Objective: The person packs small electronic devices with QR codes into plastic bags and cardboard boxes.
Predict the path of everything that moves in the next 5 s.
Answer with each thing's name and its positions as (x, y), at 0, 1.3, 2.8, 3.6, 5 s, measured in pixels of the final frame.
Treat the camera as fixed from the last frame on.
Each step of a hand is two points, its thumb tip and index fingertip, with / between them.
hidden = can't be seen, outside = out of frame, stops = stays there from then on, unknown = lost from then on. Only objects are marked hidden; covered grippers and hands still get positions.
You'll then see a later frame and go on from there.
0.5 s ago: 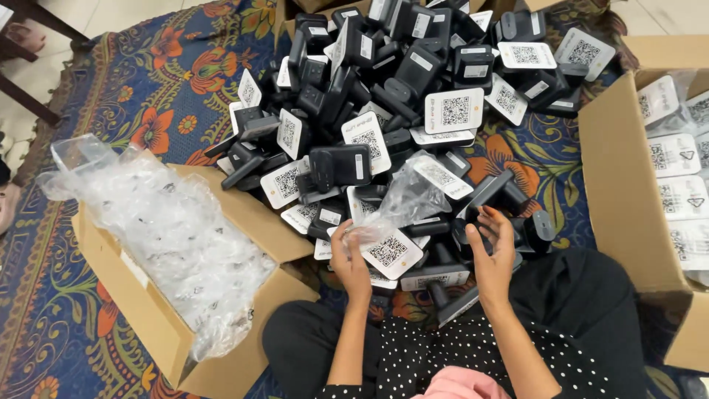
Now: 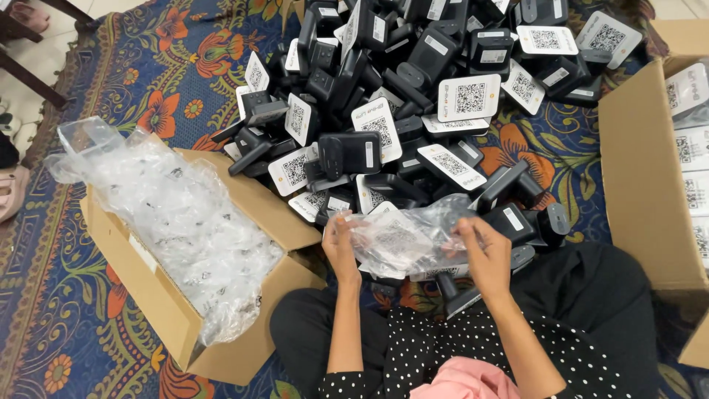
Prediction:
clear plastic bag: (408, 236) (372, 202) (396, 250) (425, 173) (457, 166)
black device with white QR code face: (395, 237) (395, 237) (464, 271) (546, 236) (522, 249)
left hand: (339, 218)/(351, 211) (427, 232)/(389, 196) (437, 239)/(440, 220) (441, 227)/(473, 178) (477, 203)/(484, 189)
right hand: (458, 226)/(452, 232) (429, 245)/(422, 225) (464, 257)/(456, 261) (550, 246)/(526, 231) (524, 253)/(510, 252)

